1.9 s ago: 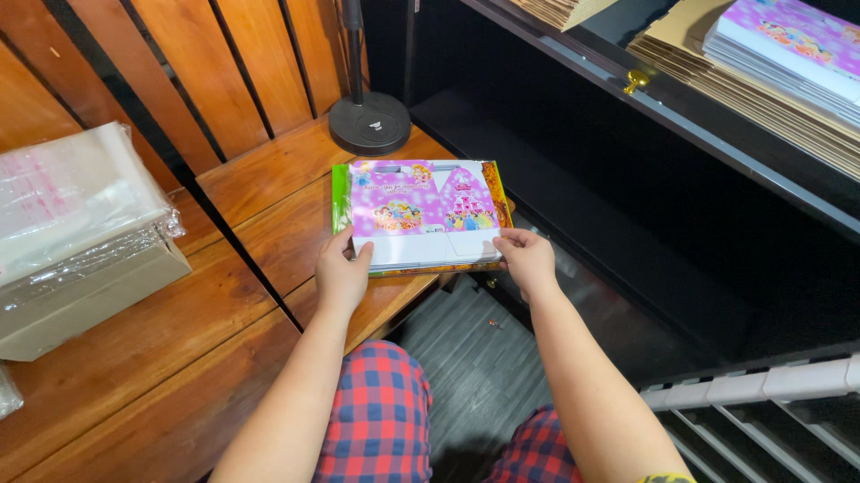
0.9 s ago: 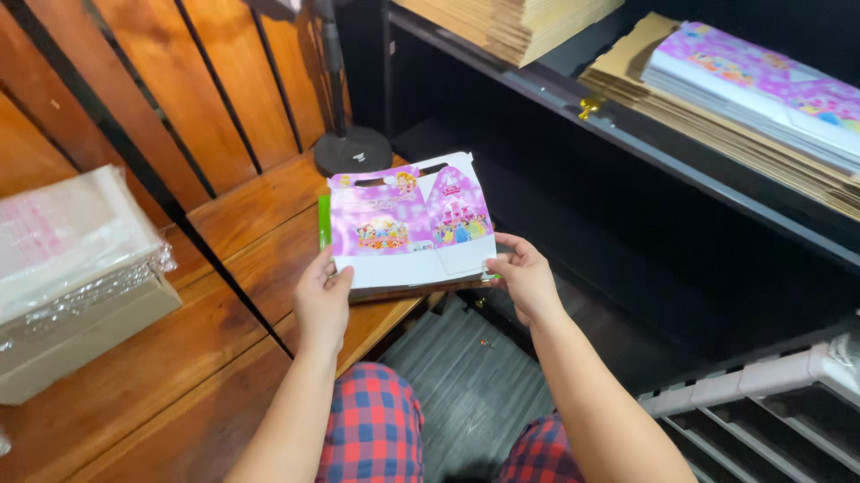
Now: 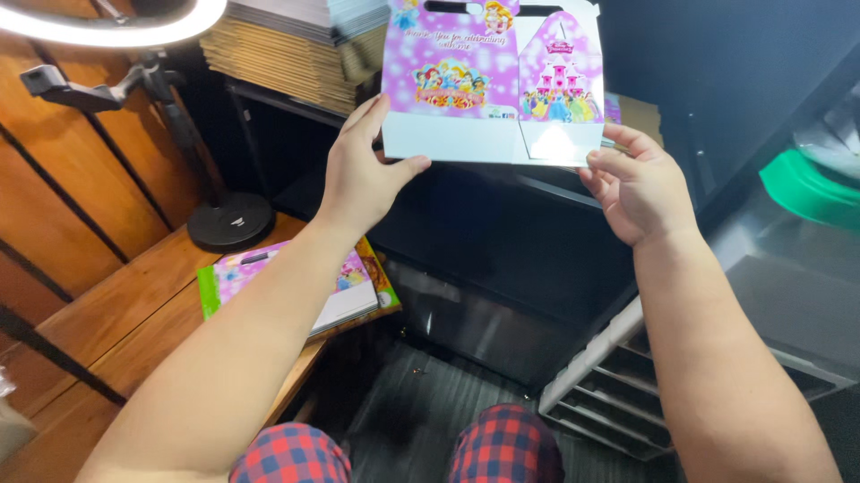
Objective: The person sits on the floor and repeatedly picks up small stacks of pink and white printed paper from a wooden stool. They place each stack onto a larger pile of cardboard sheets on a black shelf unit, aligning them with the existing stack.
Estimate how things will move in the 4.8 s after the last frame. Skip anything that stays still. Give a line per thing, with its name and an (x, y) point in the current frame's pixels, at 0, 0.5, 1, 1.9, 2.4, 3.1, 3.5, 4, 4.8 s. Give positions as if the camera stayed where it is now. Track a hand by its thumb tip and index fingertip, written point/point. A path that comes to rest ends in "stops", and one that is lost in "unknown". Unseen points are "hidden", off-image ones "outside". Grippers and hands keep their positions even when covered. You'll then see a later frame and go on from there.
pink princess-print flat paper box: (493, 78) (538, 52) (538, 93) (540, 96) stops
left hand: (433, 162)/(386, 97) (462, 88)/(444, 45) (480, 102)/(460, 75) (478, 107)/(460, 90) (443, 135)/(431, 114) (254, 309)/(246, 299) (250, 331)/(232, 319) (253, 335)/(220, 318) (249, 333)/(219, 317)
right hand: (585, 155)/(598, 126) (607, 115)/(620, 91) (608, 125)/(607, 118) (604, 149)/(612, 132) (616, 133)/(637, 113) (417, 273)/(418, 255) (371, 295)/(382, 274) (355, 301)/(374, 270) (352, 302)/(372, 272)

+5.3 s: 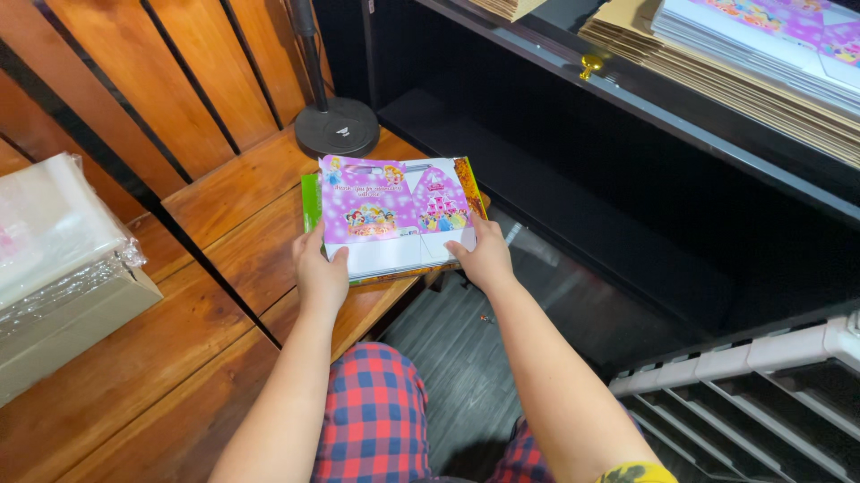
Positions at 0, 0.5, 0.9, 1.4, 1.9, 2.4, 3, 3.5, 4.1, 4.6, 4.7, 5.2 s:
pink princess-print flat paper box: (396, 215) (403, 209) (409, 202) (455, 147) outside outside (817, 4) (801, 20) (798, 25) stops
left hand: (344, 250)/(321, 223) (345, 237)/(327, 206) (344, 235)/(320, 206) (351, 200)/(314, 162) (614, 56)/outside outside (701, 5)/outside (698, 15)/outside (696, 22)/outside (692, 24)/outside (694, 22)/outside (588, 71)/(580, 48)
right hand: (448, 244)/(473, 215) (456, 242)/(474, 214) (484, 233)/(492, 206) (562, 203)/(575, 160) outside outside outside outside outside outside outside outside

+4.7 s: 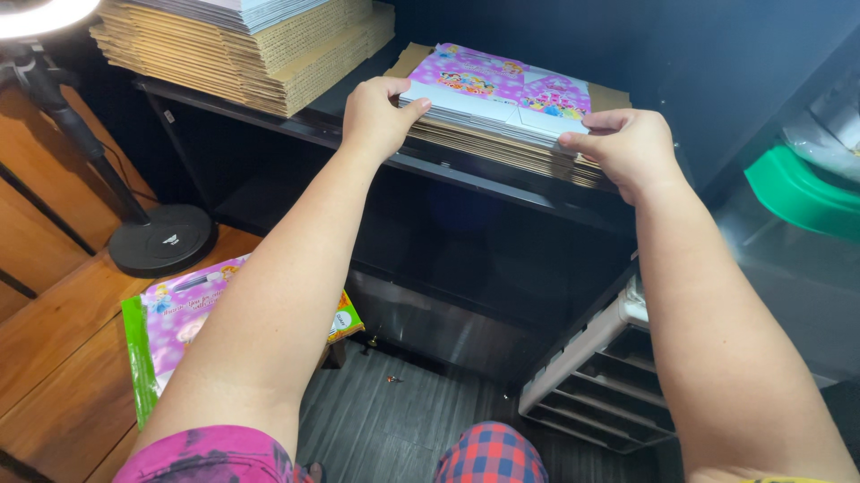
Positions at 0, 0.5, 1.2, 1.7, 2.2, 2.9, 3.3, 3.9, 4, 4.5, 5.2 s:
pink princess-print flat paper box: (202, 315) (202, 315) (202, 315) (202, 315) (202, 315) (204, 328) (205, 328) (200, 323) (199, 324) (164, 312) (338, 132)
left hand: (427, 101)/(407, 83) (348, 154)/(338, 136) (168, 369)/(156, 359) (190, 368)/(153, 353) (191, 373)/(151, 359) (186, 372)/(152, 359) (182, 373)/(146, 361) (169, 372)/(145, 355) (164, 371)/(136, 355) (124, 369)/(80, 348) (276, 199)/(219, 143)
right hand: (559, 140)/(582, 122) (540, 140)/(556, 115) (347, 302)/(349, 288) (310, 317)/(327, 286) (314, 323)/(333, 287) (310, 323)/(329, 288) (321, 310)/(322, 290) (317, 307)/(312, 285) (314, 309)/(309, 285) (318, 295)/(319, 263) (491, 173)/(495, 141)

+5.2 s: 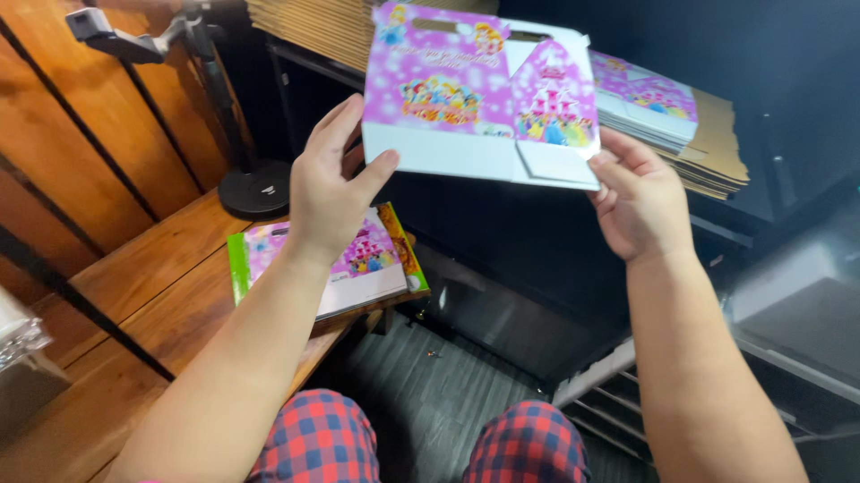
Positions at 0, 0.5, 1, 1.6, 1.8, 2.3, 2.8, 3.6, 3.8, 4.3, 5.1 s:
pink princess-print flat paper box: (480, 98) (606, 49) (617, 50) (606, 70) (601, 81) stops
left hand: (402, 154)/(363, 100) (520, 86)/(516, 64) (536, 70)/(519, 28) (536, 78)/(518, 44) (537, 81)/(517, 52) (538, 82)/(518, 60) (535, 86)/(516, 63) (528, 89)/(515, 63) (508, 106)/(496, 76) (302, 253)/(294, 239) (274, 312)/(252, 295)
right hand: (587, 157)/(594, 128) (701, 112)/(705, 91) (703, 106)/(712, 87) (690, 107)/(697, 91) (684, 114)/(692, 102) (679, 123)/(686, 117) (681, 121)/(685, 118) (689, 113)/(704, 111) (770, 85)/(777, 77) (576, 180)/(578, 168) (393, 277)/(407, 258)

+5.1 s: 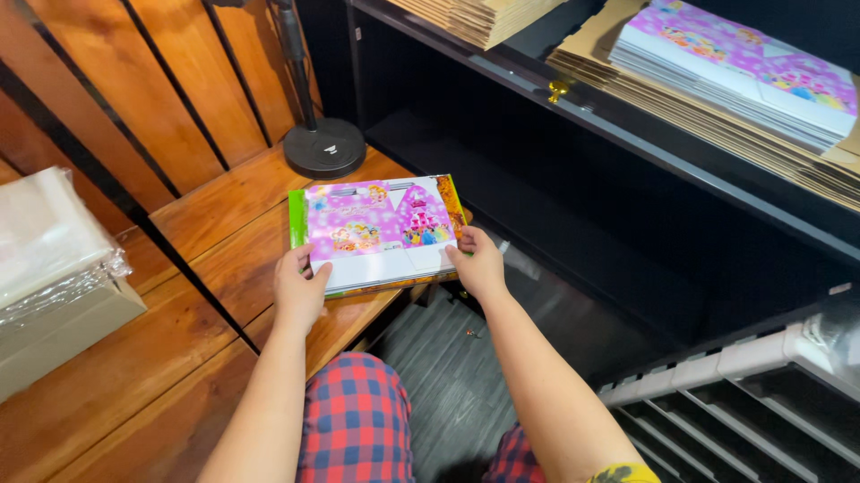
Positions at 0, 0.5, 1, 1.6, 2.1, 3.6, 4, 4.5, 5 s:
pink princess-print flat paper box: (380, 232) (380, 232) (370, 230) (371, 227) (372, 227) (461, 124) (702, 8) outside (766, 28)
left hand: (329, 267)/(309, 248) (324, 270)/(299, 245) (326, 268)/(306, 247) (317, 254)/(305, 236) (322, 257)/(300, 236) (338, 192)/(304, 136) (577, 70)/outside (677, 27)/outside (680, 40)/outside
right hand: (447, 249)/(463, 231) (436, 253)/(456, 230) (434, 253)/(452, 231) (432, 255)/(447, 233) (435, 253)/(453, 230) (582, 183)/(587, 143) (818, 110)/(851, 69) outside (857, 93)/outside

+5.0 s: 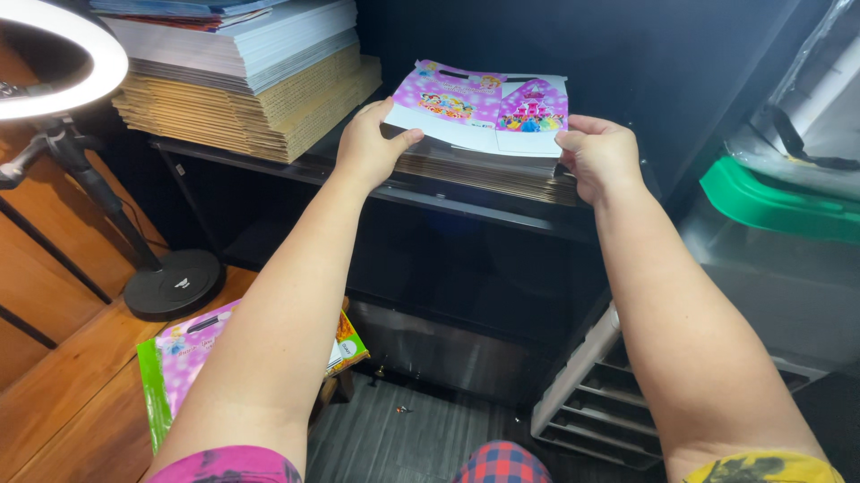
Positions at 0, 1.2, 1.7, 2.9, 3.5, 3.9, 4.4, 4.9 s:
pink princess-print flat paper box: (215, 349) (215, 349) (215, 349) (215, 349) (215, 349) (215, 349) (210, 366) (209, 361)
left hand: (423, 131)/(389, 102) (424, 144)/(398, 120) (420, 144)/(394, 123) (206, 391)/(194, 384) (200, 409)/(168, 397) (202, 412)/(166, 404) (195, 410)/(162, 399) (186, 403)/(160, 389)
right hand: (552, 138)/(569, 120) (549, 158)/(562, 141) (548, 152)/(561, 142) (367, 329)/(362, 310) (319, 350)/(337, 320) (319, 358)/(330, 325) stops

